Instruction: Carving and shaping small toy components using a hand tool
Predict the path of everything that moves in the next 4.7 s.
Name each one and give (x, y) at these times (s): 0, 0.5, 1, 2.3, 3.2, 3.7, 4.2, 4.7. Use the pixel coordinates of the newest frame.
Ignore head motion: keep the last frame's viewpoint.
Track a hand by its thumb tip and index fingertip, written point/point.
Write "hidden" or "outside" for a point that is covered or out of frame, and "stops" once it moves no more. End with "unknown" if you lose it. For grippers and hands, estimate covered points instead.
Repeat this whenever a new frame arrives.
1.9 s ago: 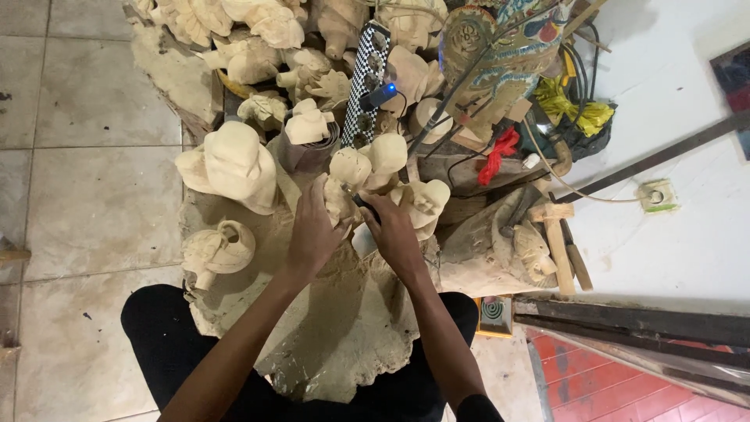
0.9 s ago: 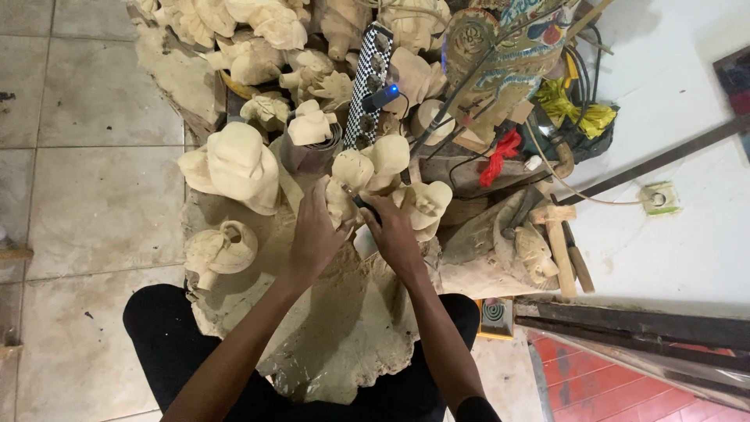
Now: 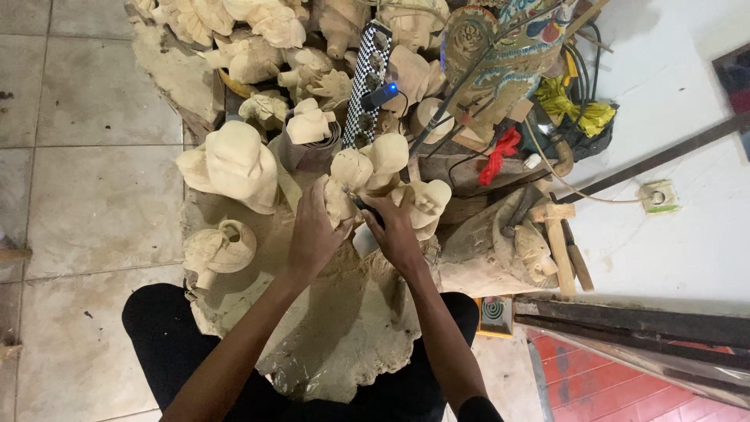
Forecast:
left hand: (351, 219)/(325, 175) (351, 219)/(326, 172) (353, 218)/(323, 173) (361, 238)/(330, 183) (357, 231)/(329, 169) stops

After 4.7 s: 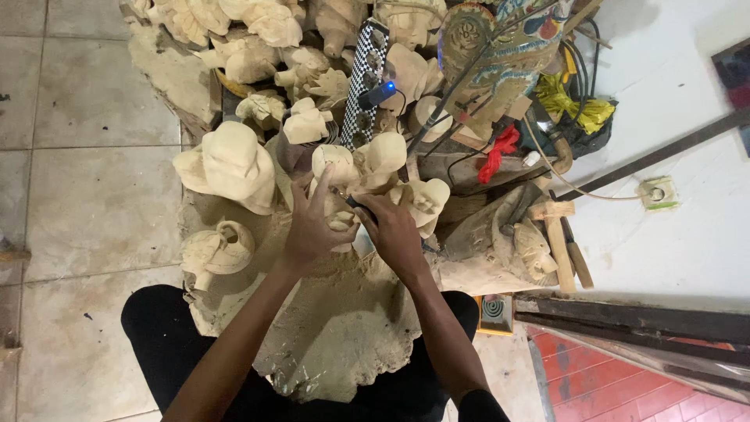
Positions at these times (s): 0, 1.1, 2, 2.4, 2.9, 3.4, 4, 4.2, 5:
left hand: (358, 227)/(330, 167) (358, 228)/(317, 154) stops

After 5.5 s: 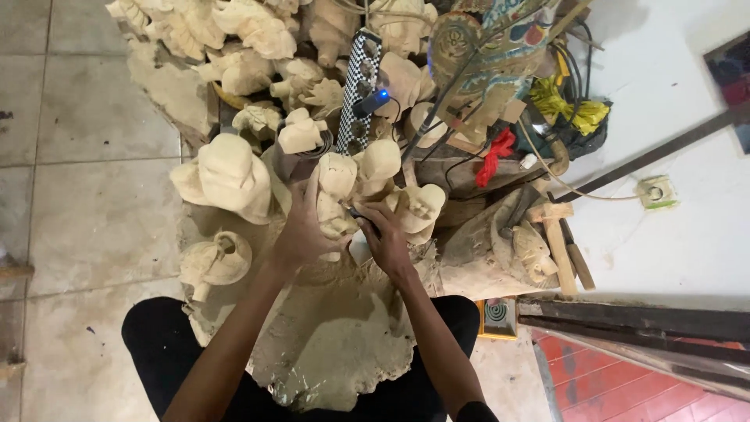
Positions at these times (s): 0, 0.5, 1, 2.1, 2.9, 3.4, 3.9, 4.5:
black-handled carving knife: (357, 215) (365, 207) (361, 211) (370, 197) (370, 197) (359, 202) (358, 207) (359, 211)
right hand: (357, 218)/(356, 211) (365, 205)/(362, 198) (358, 212)/(359, 206) (368, 195)/(366, 192) (365, 192)/(364, 198) (354, 199)/(354, 195) (351, 207)/(351, 198) (358, 214)/(357, 203)

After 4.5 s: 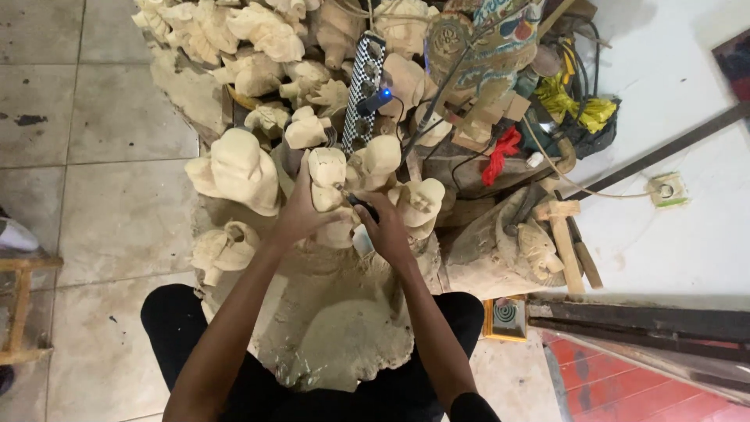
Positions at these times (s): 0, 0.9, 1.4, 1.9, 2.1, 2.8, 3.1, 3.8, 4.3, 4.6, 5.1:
black-handled carving knife: (359, 202) (365, 219) stops
left hand: (358, 213)/(310, 146) (352, 224)/(312, 162) (350, 225)/(322, 167) (346, 224)/(310, 174) (346, 224)/(307, 176) stops
right hand: (357, 203)/(357, 194) (363, 217)/(361, 210) (360, 218)/(359, 210) (363, 216)/(364, 206) (362, 216)/(362, 208) (361, 216)/(361, 206) (358, 219)/(357, 211) (362, 218)/(361, 208) stops

